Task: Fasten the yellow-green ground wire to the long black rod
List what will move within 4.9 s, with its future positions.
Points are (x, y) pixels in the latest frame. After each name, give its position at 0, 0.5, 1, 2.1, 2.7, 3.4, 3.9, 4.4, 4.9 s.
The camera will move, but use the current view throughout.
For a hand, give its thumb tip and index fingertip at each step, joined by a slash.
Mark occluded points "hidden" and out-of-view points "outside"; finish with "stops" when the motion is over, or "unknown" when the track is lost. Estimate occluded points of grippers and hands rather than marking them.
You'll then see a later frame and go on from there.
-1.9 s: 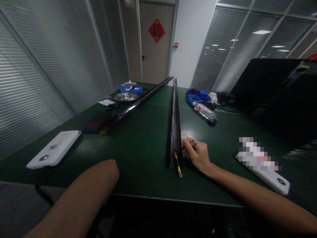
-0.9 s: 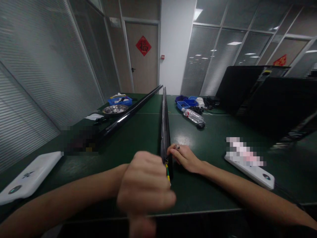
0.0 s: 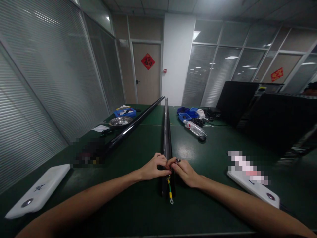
left hand: (173, 174)/(169, 175) (173, 173)/(171, 174) (174, 173)/(172, 174) (172, 170)/(173, 173) (172, 169)/(174, 171) (170, 168)/(172, 171) stops
right hand: (173, 165)/(168, 170) (175, 158)/(170, 162) (176, 160)/(173, 165) (174, 161)/(172, 166) (176, 161)/(174, 166) (173, 162)/(174, 168) (174, 162)/(173, 169) (175, 162)/(174, 167) (174, 165)/(175, 169)

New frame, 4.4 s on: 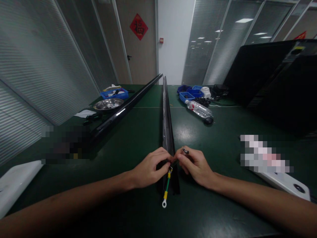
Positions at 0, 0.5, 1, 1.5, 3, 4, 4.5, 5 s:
small silver wrench: (185, 152) (186, 156) stops
right hand: (177, 156)/(177, 161) (176, 161)/(178, 164) (174, 165)/(177, 167) (175, 162)/(176, 168) (176, 162)/(176, 166) stops

